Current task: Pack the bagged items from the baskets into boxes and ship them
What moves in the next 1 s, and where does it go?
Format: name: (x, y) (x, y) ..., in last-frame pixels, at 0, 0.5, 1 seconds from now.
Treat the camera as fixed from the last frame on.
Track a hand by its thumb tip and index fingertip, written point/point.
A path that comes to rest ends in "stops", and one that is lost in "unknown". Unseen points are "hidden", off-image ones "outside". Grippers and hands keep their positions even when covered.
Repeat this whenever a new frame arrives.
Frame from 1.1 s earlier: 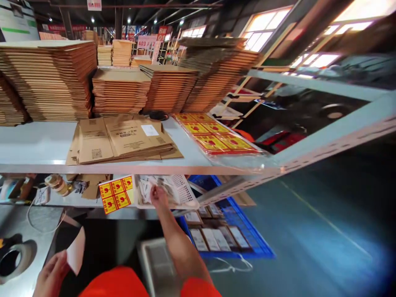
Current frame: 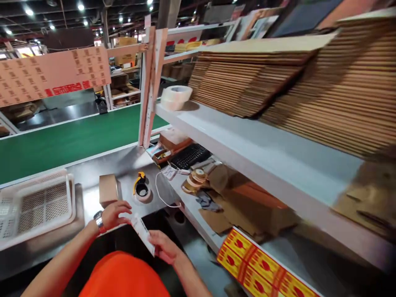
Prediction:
white shipping label: (142, 232) (113, 189) hidden
left hand: (132, 223)/(132, 215) (85, 184)/(87, 184) (98, 213)/(102, 214)
right hand: (146, 239)/(147, 242) (114, 193)/(118, 197) unknown

